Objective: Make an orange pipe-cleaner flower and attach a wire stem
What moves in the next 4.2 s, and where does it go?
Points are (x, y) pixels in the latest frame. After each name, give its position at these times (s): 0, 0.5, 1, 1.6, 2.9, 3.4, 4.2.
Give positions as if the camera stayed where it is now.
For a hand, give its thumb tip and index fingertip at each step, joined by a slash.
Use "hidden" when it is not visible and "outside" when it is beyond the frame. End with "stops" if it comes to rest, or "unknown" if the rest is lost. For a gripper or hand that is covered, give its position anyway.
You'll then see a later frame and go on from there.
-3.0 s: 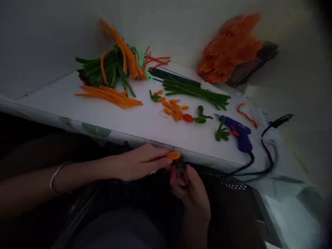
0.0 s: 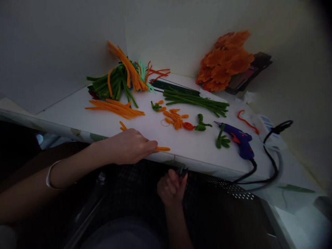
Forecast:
pink thread snips: (182, 174) (184, 167) (184, 169) (181, 137) (207, 125) (169, 101) (145, 95)
folded orange pipe cleaner: (160, 149) (166, 164) (166, 167) (151, 135) hidden hidden hidden
left hand: (148, 146)/(142, 149) (164, 169)/(151, 173) (164, 173)/(154, 179) (138, 133)/(132, 142) (129, 118)/(131, 111) (129, 117)/(133, 112) (117, 114)/(125, 109)
right hand: (186, 173)/(173, 187) (170, 166)/(171, 165) (172, 165)/(173, 163) (166, 132)/(167, 135) (192, 123)/(195, 120) (161, 100)/(161, 103) (145, 97)/(145, 94)

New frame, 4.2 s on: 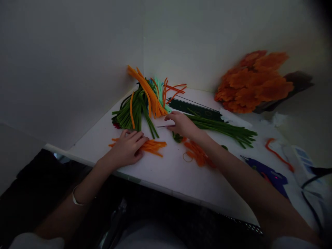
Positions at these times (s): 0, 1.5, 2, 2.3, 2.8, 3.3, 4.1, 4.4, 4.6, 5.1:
small bundle of orange pipe cleaners: (141, 145) (193, 167) (183, 161) (165, 149) (160, 149) stops
blue hot glue gun: (271, 176) (271, 176) (271, 176) (271, 176) (283, 176) (318, 179) (284, 177) (288, 176) (288, 175) (285, 170)
red-orange pipe-cleaner coil: (211, 159) (211, 159) (211, 159) (211, 159) (211, 159) (210, 158) (213, 156) (223, 159) (222, 159) (220, 156)
left hand: (141, 149)/(147, 141) (187, 173)/(198, 164) (175, 162)/(182, 158) (160, 150)/(163, 142) (212, 156)/(207, 153) (211, 162)/(208, 154) (212, 160)/(214, 152) (225, 165)/(222, 154) (222, 162)/(223, 154) (220, 161)/(220, 152)
right hand: (166, 126)/(166, 121) (218, 152)/(211, 142) (314, 179)/(307, 179) (279, 188)/(281, 192) (286, 185)/(289, 186) (328, 192)/(303, 182) (292, 199)/(272, 181) (293, 200)/(280, 181) (290, 199)/(277, 178) (285, 196)/(278, 175)

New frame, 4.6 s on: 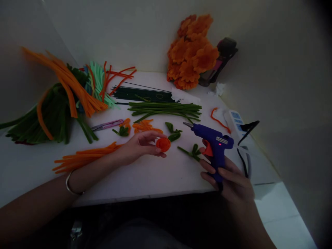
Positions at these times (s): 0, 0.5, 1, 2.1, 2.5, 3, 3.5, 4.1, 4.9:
blue hot glue gun: (216, 142) (209, 139) (209, 136) (202, 155) (200, 156) (199, 157) (199, 157) (200, 158) (202, 156)
red-orange pipe-cleaner coil: (163, 145) (160, 142) (156, 138) stops
left hand: (161, 149)/(165, 139) (158, 149)/(160, 137) (157, 141)/(155, 134) (156, 138)/(150, 132) stops
right hand: (215, 165)/(206, 148) (208, 166)/(205, 146) (223, 141)/(204, 135) (223, 169)/(194, 163) (218, 170)/(192, 166) (215, 171)/(190, 165) (214, 170)/(191, 166) (212, 170)/(190, 166) (214, 170)/(193, 167)

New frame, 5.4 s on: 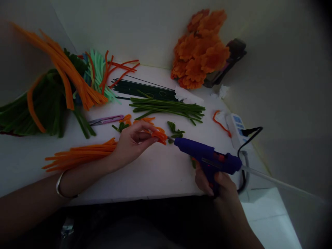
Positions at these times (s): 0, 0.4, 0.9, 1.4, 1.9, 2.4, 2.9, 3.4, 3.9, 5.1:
blue hot glue gun: (210, 158) (222, 150) (217, 149) (214, 150) (213, 148) (206, 147) (208, 145) (202, 145) (200, 145) (199, 144)
red-orange pipe-cleaner coil: (160, 137) (161, 138) (149, 124) (151, 124) (153, 126) (159, 135) (165, 149) (166, 152) stops
left hand: (159, 140)/(154, 133) (161, 141)/(156, 135) (152, 126)/(144, 121) (152, 125)/(144, 120) (155, 127)/(149, 124) (158, 138)/(156, 133) (164, 149)/(160, 146) (165, 152)/(162, 149) (165, 154)/(162, 151) (166, 154)/(162, 151)
right hand: (217, 173)/(195, 169) (235, 164)/(206, 160) (229, 158)/(200, 157) (224, 158)/(197, 154) (223, 156)/(198, 153) (209, 160)/(193, 152) (175, 162)/(183, 149) (171, 160)/(176, 152) (174, 157)/(177, 155) (175, 156)/(179, 153)

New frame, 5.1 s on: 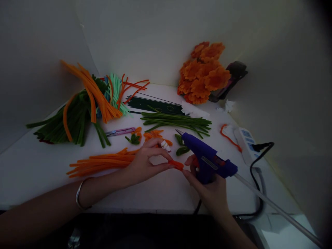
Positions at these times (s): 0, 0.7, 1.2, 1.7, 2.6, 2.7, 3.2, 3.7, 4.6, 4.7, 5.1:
left hand: (176, 166)/(171, 163) (177, 168)/(173, 165) (176, 167)/(172, 165) (177, 168)/(172, 167) (178, 169)/(172, 168) (179, 170)/(172, 169) (178, 171)/(171, 170) (176, 168)/(170, 170) (179, 170)/(171, 171) (179, 169)/(171, 170) (176, 166)/(167, 169)
right hand: (184, 169)/(188, 166) (183, 169)/(186, 167) (186, 167)/(186, 166) (183, 169)/(186, 168) (185, 164)/(186, 164) (185, 165)/(186, 165) (184, 169)/(186, 165) (188, 165)/(186, 160) (191, 163)/(189, 159) (192, 162)/(190, 158) (196, 160)/(194, 158)

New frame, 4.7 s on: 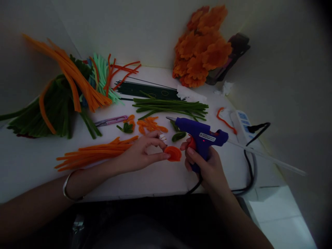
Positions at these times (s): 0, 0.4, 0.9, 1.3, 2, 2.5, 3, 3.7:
blue hot glue gun: (203, 136) (206, 136) (239, 132) (233, 145) (230, 140) (236, 140) (244, 138) (255, 153)
red-orange pipe-cleaner coil: (173, 154) (171, 154) (162, 159) (161, 149) stops
left hand: (174, 155)/(166, 157) (171, 152)/(162, 156) (163, 157)/(156, 157) (161, 146)/(154, 144) (156, 140)/(154, 139) (156, 140)/(153, 139) (160, 141)/(159, 142) (248, 206)/(244, 188)
right hand: (187, 147)/(186, 144) (191, 145)/(190, 143) (217, 142)/(218, 137) (239, 151)/(218, 147) (227, 162)/(219, 142) (233, 154)/(223, 141) (244, 146)/(229, 139) (254, 168)/(233, 152)

